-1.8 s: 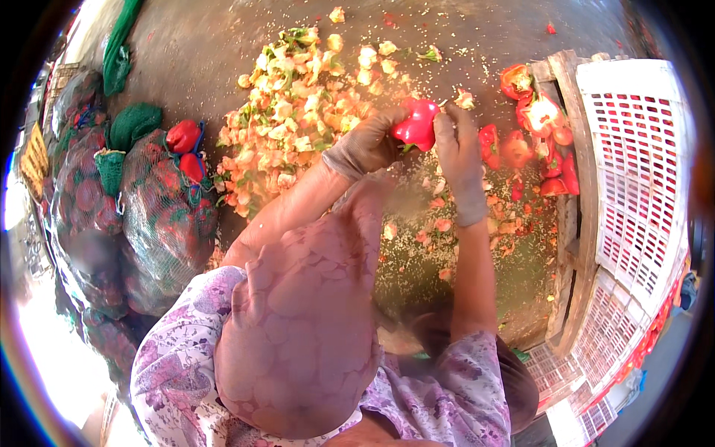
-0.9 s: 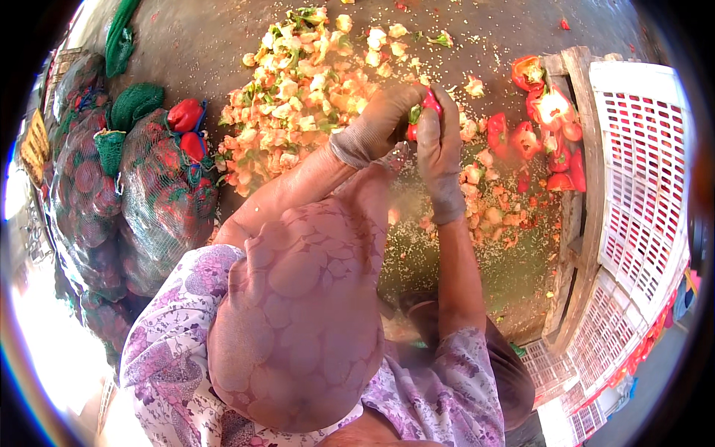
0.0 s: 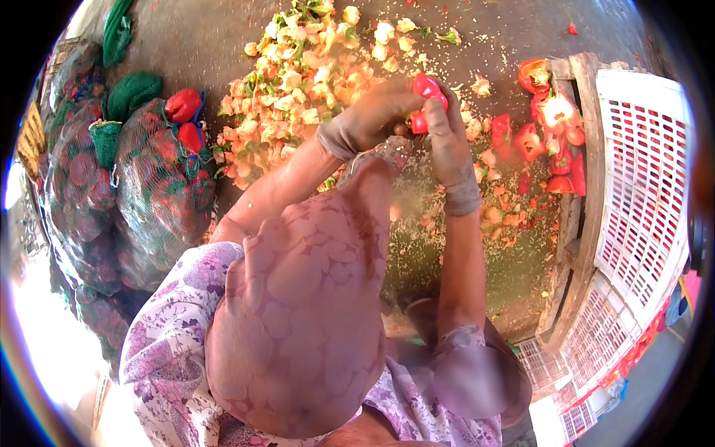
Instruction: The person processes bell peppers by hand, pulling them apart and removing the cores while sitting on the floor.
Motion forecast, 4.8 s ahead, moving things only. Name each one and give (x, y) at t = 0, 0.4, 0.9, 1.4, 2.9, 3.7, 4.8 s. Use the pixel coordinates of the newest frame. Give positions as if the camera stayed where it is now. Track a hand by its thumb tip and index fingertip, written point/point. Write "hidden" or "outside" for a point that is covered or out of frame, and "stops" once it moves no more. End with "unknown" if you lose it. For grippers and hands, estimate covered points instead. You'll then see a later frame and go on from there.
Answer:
red bell pepper with green stem: (427, 103) (457, 111) (458, 122) hidden hidden hidden hidden
red bell pepper piece: (500, 132) (500, 132) (500, 132) (500, 132) (436, 120) (450, 106) (423, 113)
left hand: (426, 98)/(440, 100) (375, 80)/(374, 64) (400, 79)/(411, 83) (380, 77)/(394, 78) (427, 102)/(441, 111) (437, 110)/(435, 99) (415, 100)/(422, 113)
right hand: (436, 97)/(424, 86) (487, 109)/(453, 96) (459, 116)/(469, 106) unknown

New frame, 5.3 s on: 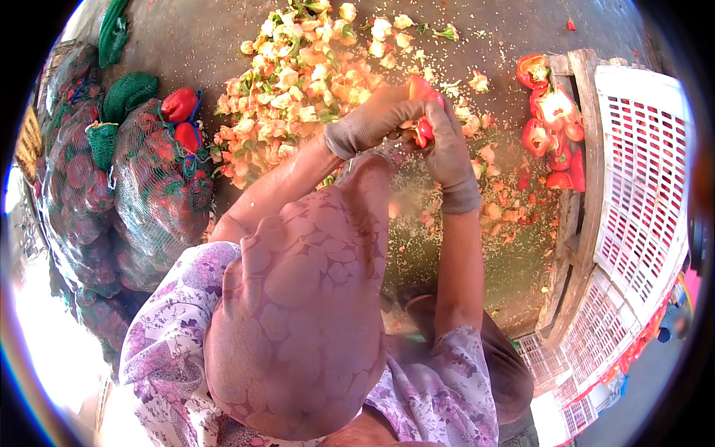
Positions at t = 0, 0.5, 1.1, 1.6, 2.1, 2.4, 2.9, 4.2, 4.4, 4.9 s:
red bell pepper piece: (423, 110) (494, 95) (470, 102) (487, 107) hidden hidden hidden hidden hidden hidden
orange-red bell pepper: (533, 72) (533, 72) (533, 72) (533, 72) (533, 72) (536, 70) (478, 98) (461, 118) (460, 122) (455, 125)
large open red bell pepper: (556, 108) (556, 108) (556, 108) (556, 108) (556, 108) (556, 108) (439, 132) hidden hidden hidden
left hand: (429, 107)/(434, 114) (341, 38)/(353, 31) (380, 39)/(397, 41) (396, 40)/(412, 44) (393, 73)/(408, 75) (365, 71)/(380, 77) (441, 65)/(457, 72) (462, 119)/(467, 113) (454, 125)/(456, 109) (452, 130)/(458, 131)
right hand: (439, 101)/(420, 93) (516, 94)/(506, 79) (501, 101)/(475, 85) (507, 117)/(498, 98) (680, 131)/(671, 110) (520, 69)/(535, 73) (508, 105)/(493, 87) (460, 119)/(462, 98) (481, 116)/(455, 100) (468, 115)/(447, 100)

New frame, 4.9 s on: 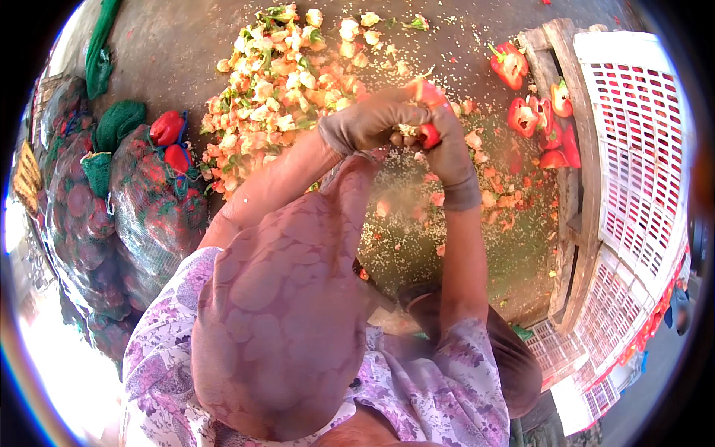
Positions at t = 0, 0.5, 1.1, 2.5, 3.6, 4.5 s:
orange-red bell pepper: (429, 114) (410, 104) (473, 107) hidden hidden hidden
large open red bell pepper: hidden hidden hidden (399, 117) (443, 112) (509, 129)
left hand: (425, 119)/(434, 119) (360, 33)/(391, 43) (449, 111)/(452, 88) (385, 78)/(384, 71) (447, 110)/(456, 108) (411, 56)/(385, 26)
right hand: (442, 102)/(421, 90) (404, 116)/(422, 83) (519, 117)/(462, 86) (523, 232)/(523, 224) (475, 116)/(461, 96) (535, 142)/(505, 112)

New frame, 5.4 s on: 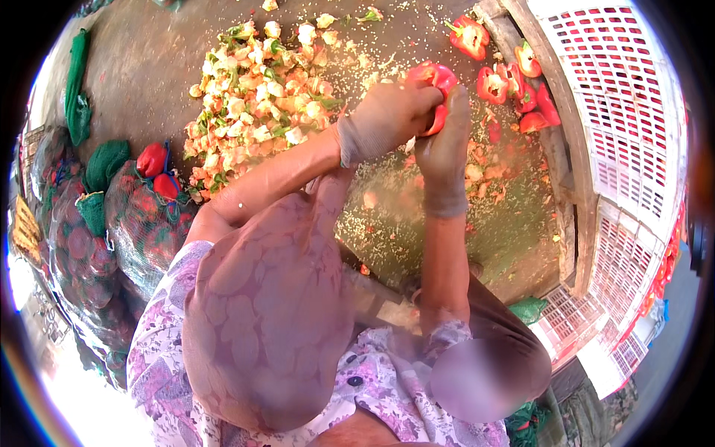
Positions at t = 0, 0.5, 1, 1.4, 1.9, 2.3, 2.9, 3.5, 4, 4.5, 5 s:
large open red bell pepper: (433, 95) (433, 89) (450, 98) (430, 93) (435, 98) (412, 108) (392, 95) (377, 109) (380, 97) (384, 92) (416, 76)
left hand: (428, 116)/(434, 100) (427, 98)/(428, 79) (372, 67)/(378, 52) (418, 103)/(416, 92) (383, 55)/(377, 58) (407, 129)/(406, 121) (392, 76)/(400, 89) (376, 73)/(391, 90) (365, 70)/(367, 87) (370, 66)/(377, 75) (370, 64)/(371, 56)
right hand: (442, 102)/(436, 80) (471, 92)/(430, 68) (492, 101)/(449, 76) (464, 97)/(422, 73) (479, 100)/(432, 75) (428, 103)/(408, 87) (429, 100)/(428, 92) (382, 118)/(380, 111) (452, 68)/(453, 63) (411, 87)/(403, 80) (430, 88)/(432, 69)

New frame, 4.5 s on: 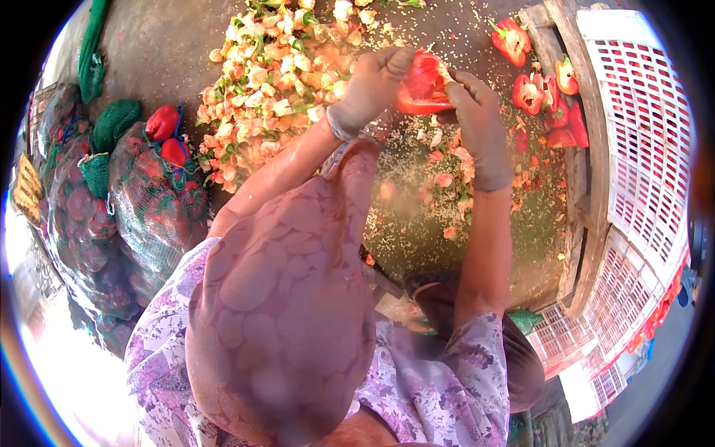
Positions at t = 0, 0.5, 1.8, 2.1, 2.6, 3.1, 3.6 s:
large open red bell pepper: (423, 84) (458, 73) (429, 69) (501, 89) hidden hidden hidden
split red bell pepper with stem: (511, 41) (511, 41) (511, 41) (511, 41) (507, 35) (463, 70) (395, 81)
left hand: (412, 54)/(416, 64) (413, 52)/(414, 44) (414, 63)/(433, 57) (436, 73)/(442, 69) (378, 75)/(388, 83) (419, 51)/(421, 33) (400, 74)/(407, 66)
right hand: (452, 83)/(443, 75) (472, 88)/(474, 68) (451, 96)/(460, 87) (501, 92)/(523, 77) (510, 39)/(522, 37) (474, 75)/(467, 63) (409, 70)/(420, 45)

